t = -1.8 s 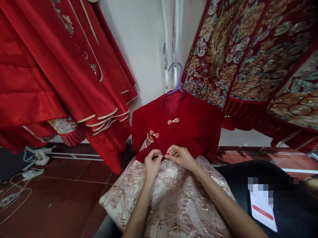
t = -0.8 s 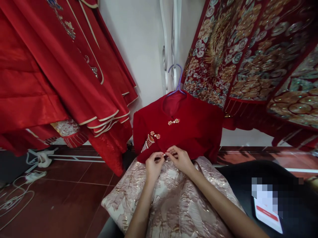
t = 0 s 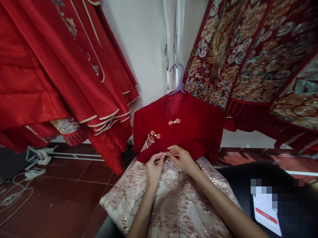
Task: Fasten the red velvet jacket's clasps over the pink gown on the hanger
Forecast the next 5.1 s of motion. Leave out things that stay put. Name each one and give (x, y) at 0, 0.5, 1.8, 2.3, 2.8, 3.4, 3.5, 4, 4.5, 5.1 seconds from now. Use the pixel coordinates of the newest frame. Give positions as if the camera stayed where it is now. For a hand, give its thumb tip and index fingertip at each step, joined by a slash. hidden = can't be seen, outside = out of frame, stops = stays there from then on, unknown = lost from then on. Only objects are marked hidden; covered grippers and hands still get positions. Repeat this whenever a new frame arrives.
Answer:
red velvet jacket: (177, 131) (178, 131) (179, 131) (181, 132) (180, 134) (180, 110) (180, 110) (188, 130) stops
pink brocade gown: (172, 200) (172, 200) (172, 200) (172, 200) (172, 200) (172, 200) (172, 200) (174, 179) (175, 180) (176, 186)
left hand: (164, 157)/(164, 154) (166, 156)/(164, 156) (156, 130)/(169, 136) (178, 123)/(176, 123) (177, 124)/(173, 122) (151, 109)/(148, 113) (150, 108)/(147, 111) (150, 108)/(146, 112) (133, 116)/(133, 116) (183, 130)/(179, 131)
right hand: (170, 154)/(168, 150) (169, 155)/(168, 151) (184, 165)/(181, 160) (191, 163)/(188, 160) (176, 114)/(173, 106) (211, 111)/(210, 102) (212, 110)/(209, 104) (214, 114)/(211, 113) (230, 122)/(228, 123) (220, 137)/(217, 137)

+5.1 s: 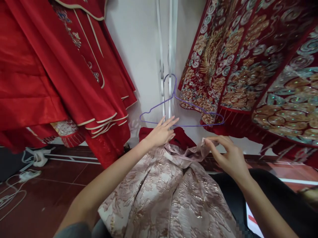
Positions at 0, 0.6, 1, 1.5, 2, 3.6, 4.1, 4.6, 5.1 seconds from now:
red velvet jacket: (179, 136) (179, 136) (179, 136) (179, 136) (179, 136) (179, 136) (171, 135) (173, 134) (174, 117)
pink brocade gown: (168, 190) (168, 189) (169, 189) (166, 184) (165, 183) (166, 181) (166, 198) stops
left hand: (175, 135)/(172, 136) (175, 140)/(173, 142) (176, 138)/(176, 140) (145, 117)/(148, 118) (129, 122)/(129, 123) (136, 118)/(140, 123) (145, 141)/(145, 139) (141, 126)/(139, 126) (134, 103)/(133, 102)
right hand: (207, 143)/(205, 142) (235, 138)/(232, 139) (222, 120)/(220, 122) (197, 110)/(197, 109) (200, 108)/(200, 107) (212, 112)/(204, 120) unknown

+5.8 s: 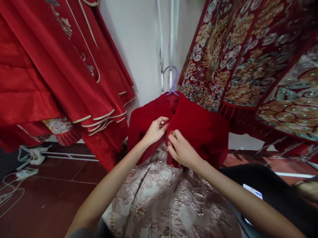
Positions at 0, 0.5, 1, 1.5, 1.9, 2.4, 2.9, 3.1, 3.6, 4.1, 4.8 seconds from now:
red velvet jacket: (179, 126) (177, 133) (176, 136) (174, 137) (175, 138) (174, 134) (174, 129) (173, 131) stops
left hand: (171, 124)/(170, 122) (168, 129)/(166, 125) (168, 129)/(168, 127) (171, 131)/(170, 130) (172, 130)/(173, 131) (167, 153)/(170, 137) (153, 159)/(156, 150) (160, 157)/(165, 146) (174, 167)/(175, 164) (155, 143)/(152, 136) (156, 140)/(156, 136)
right hand: (171, 142)/(169, 143) (176, 131)/(177, 122) (175, 128)/(171, 125) (175, 128)/(172, 125) (175, 128)/(174, 123) (174, 147)/(182, 134) (181, 148)/(179, 142) (192, 132)/(194, 130) (159, 141)/(158, 137) (160, 138)/(157, 136) (159, 138)/(156, 136)

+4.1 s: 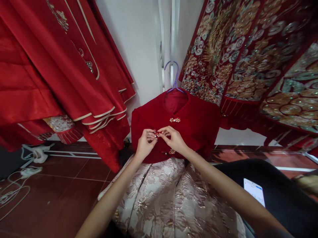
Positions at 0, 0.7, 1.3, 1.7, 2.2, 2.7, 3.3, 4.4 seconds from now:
left hand: (157, 139)/(153, 133) (158, 136)/(157, 133) (159, 150)/(160, 149) (164, 156)/(163, 156) (162, 154)/(158, 152) (158, 152)/(156, 150) (160, 154)/(159, 152) (157, 156)/(158, 153)
right hand: (162, 135)/(158, 133) (161, 134)/(158, 132) (171, 149)/(170, 147) (171, 157)/(171, 156) (179, 153)/(179, 151) (164, 151)/(164, 150) (164, 151)/(164, 151) (171, 146)/(170, 146)

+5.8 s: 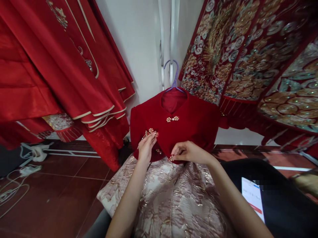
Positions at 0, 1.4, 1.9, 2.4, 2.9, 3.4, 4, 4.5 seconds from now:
red velvet jacket: (175, 131) (175, 131) (174, 104) (152, 128) stops
pink brocade gown: (168, 197) (168, 197) (168, 197) (168, 175) (167, 178) (167, 181) (170, 181) (168, 183)
left hand: (154, 134)/(154, 133) (165, 121)/(161, 121) (144, 108)/(142, 109) (142, 107)/(141, 109) (145, 108)/(143, 110) (139, 133)/(136, 135) (183, 131)/(179, 132) (182, 132)/(176, 132)
right hand: (173, 159)/(172, 157) (169, 118)/(175, 110) (208, 106)/(207, 96) (204, 115)/(206, 114) (206, 106)/(207, 105) (213, 131)/(213, 133) (212, 122)/(211, 121) (234, 128)/(237, 130)

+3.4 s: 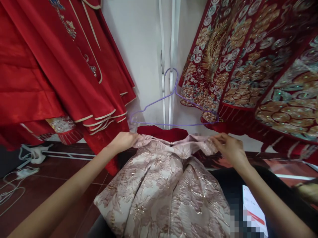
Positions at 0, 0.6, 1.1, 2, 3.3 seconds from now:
left hand: (140, 137)/(136, 138) (182, 136)/(179, 136) (181, 136)/(176, 137) (181, 135)/(180, 136) (130, 120)/(131, 121)
right hand: (212, 136)/(213, 138) (211, 128)/(210, 127) (232, 134)/(236, 136) (223, 116)/(223, 115) (200, 104)/(198, 104)

